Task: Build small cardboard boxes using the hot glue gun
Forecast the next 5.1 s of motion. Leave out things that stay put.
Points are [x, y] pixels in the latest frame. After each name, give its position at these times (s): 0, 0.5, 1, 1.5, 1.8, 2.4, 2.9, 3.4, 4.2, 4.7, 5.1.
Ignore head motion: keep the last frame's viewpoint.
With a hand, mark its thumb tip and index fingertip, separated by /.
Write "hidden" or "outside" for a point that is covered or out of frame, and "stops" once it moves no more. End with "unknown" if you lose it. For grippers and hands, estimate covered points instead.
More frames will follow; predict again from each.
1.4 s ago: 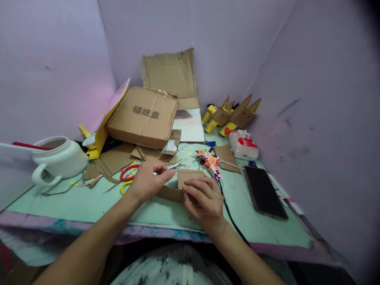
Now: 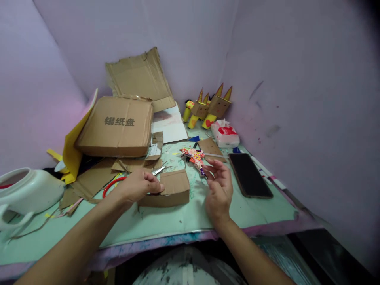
small brown cardboard box: [169, 190] [172, 189] [173, 189] [171, 189] [167, 189] [163, 194] [167, 193] [167, 191] [163, 166] [156, 173] [171, 170]
left hand: [169, 188]/[159, 193] [172, 187]/[160, 193] [172, 188]/[158, 193] [170, 188]/[159, 193] [166, 187]/[158, 194] [132, 174]/[139, 180] [131, 174]/[136, 180] [131, 175]/[137, 181] [161, 191]/[152, 158] [161, 183]/[157, 164] [163, 187]/[161, 160]
right hand: [209, 180]/[212, 163] [186, 182]/[191, 182] [185, 181]/[191, 181] [186, 181]/[191, 182] [173, 200]/[171, 193] [172, 196]/[166, 197] [174, 193]/[171, 196] [176, 201]/[166, 196] [174, 175]/[182, 166] [171, 179]/[172, 177] [180, 174]/[184, 172]

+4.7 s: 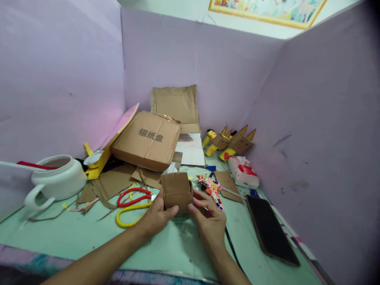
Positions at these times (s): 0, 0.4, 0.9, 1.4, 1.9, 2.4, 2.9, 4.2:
small brown cardboard box: [177, 194] [191, 195] [194, 196] [189, 201] [188, 199] [186, 198] stops
left hand: [182, 206]/[177, 185] [181, 212]/[183, 181] [183, 214]/[181, 180] [174, 217]/[178, 188] [177, 212]/[183, 196] [177, 209]/[183, 200] [179, 206]/[177, 212] [180, 208]/[177, 207]
right hand: [191, 205]/[192, 203] [199, 203]/[202, 201] [202, 204]/[206, 202] [200, 214]/[199, 209] [205, 206]/[200, 209] [201, 200]/[203, 198] [197, 211]/[201, 212] [195, 212]/[203, 215]

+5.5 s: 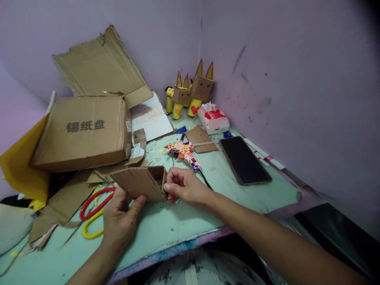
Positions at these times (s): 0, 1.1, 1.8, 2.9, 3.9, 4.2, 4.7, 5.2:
small brown cardboard box: [142, 184] [151, 187] [150, 187] [143, 183] stops
left hand: [142, 195]/[139, 195] [143, 196]/[147, 188] [146, 197]/[148, 190] [143, 191]/[145, 185] [144, 190]/[146, 186] [143, 191]/[146, 187] [142, 190]/[141, 184] unknown
right hand: [159, 189]/[169, 186] [159, 186]/[171, 189] [158, 186]/[170, 189] [156, 182]/[167, 184] [158, 180]/[166, 180] stops

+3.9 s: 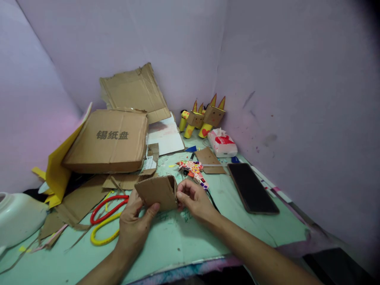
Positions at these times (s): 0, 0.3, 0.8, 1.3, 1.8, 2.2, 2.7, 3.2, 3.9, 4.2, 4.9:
right hand: [173, 194]/[179, 195] [173, 193]/[179, 195] [172, 193]/[178, 195] [172, 193]/[178, 195] [173, 193]/[178, 196] [171, 196]/[174, 178] [176, 196]/[166, 185] [179, 192]/[166, 185] [178, 186]/[167, 180] [180, 185]/[168, 177] [181, 186]/[173, 174]

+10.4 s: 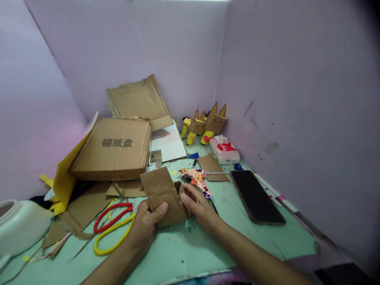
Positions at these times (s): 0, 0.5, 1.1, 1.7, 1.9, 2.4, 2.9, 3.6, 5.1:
right hand: [179, 194]/[174, 188] [180, 196]/[175, 189] [177, 201]/[175, 191] [175, 203]/[174, 192] [174, 204]/[174, 193] [174, 204]/[175, 193] [174, 204]/[175, 192] [175, 202]/[174, 191] [179, 206]/[171, 192]

